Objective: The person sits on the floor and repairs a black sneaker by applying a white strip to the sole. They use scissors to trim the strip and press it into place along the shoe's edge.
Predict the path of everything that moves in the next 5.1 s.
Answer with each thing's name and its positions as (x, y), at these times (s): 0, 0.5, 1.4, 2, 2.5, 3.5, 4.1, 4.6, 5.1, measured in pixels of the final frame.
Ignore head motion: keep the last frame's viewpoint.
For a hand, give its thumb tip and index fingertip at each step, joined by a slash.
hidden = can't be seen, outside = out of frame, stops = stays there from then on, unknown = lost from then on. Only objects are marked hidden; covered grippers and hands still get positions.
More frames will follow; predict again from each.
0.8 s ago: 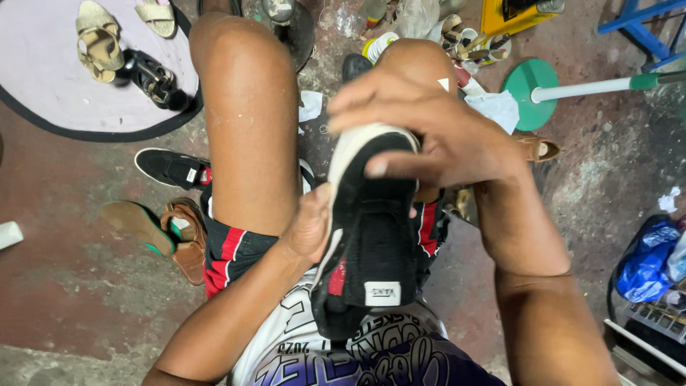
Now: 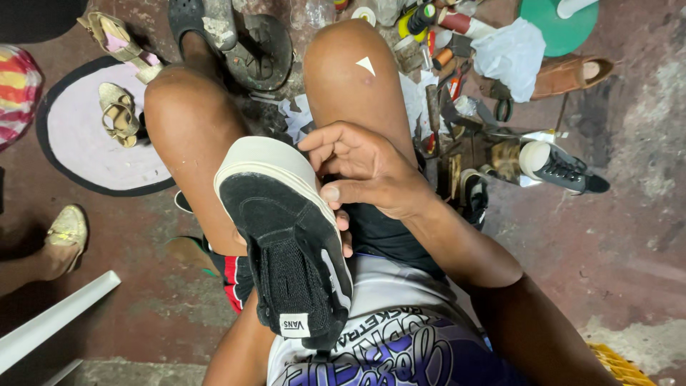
black Vans sneaker with white sole: (285, 241) (287, 252) (290, 244) (303, 241) (321, 245) (292, 248) stops
left hand: (267, 212)/(335, 207) (281, 217)/(328, 219) (288, 217)/(343, 215) (248, 218)/(337, 188) (255, 231)/(329, 196) (252, 226)/(333, 206) (264, 225)/(336, 208) (297, 232)/(337, 215) (264, 229)/(339, 212)
right hand: (326, 192)/(306, 146) (331, 205)/(303, 176) (335, 199)/(312, 153) (349, 192)/(348, 184) (343, 189)/(343, 182) (329, 202)/(322, 172) (333, 201)/(327, 174) (332, 203)/(327, 179) (333, 200)/(333, 178)

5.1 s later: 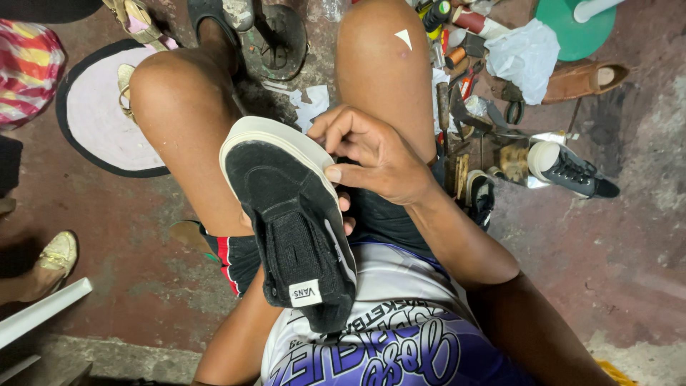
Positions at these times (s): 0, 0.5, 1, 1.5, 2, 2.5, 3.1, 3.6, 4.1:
black Vans sneaker with white sole: (292, 222) (320, 221) (324, 218) (325, 217) (293, 221) (293, 215) (293, 209) (283, 208) (250, 208)
left hand: (262, 202)/(337, 189) (255, 204)/(333, 176) (258, 202)/(328, 175) (262, 195)/(335, 174) (253, 196)/(333, 178) (272, 196)/(340, 184) (286, 196)/(339, 185) (284, 194)/(323, 170) (259, 180)/(293, 174)
right hand: (331, 174)/(332, 152) (345, 170)/(347, 164) (344, 168)/(342, 151) (353, 166)/(358, 160) (355, 166)/(348, 161) (345, 175)/(341, 167) (344, 170)/(342, 169) (364, 166)/(349, 166) (468, 124)/(460, 117)

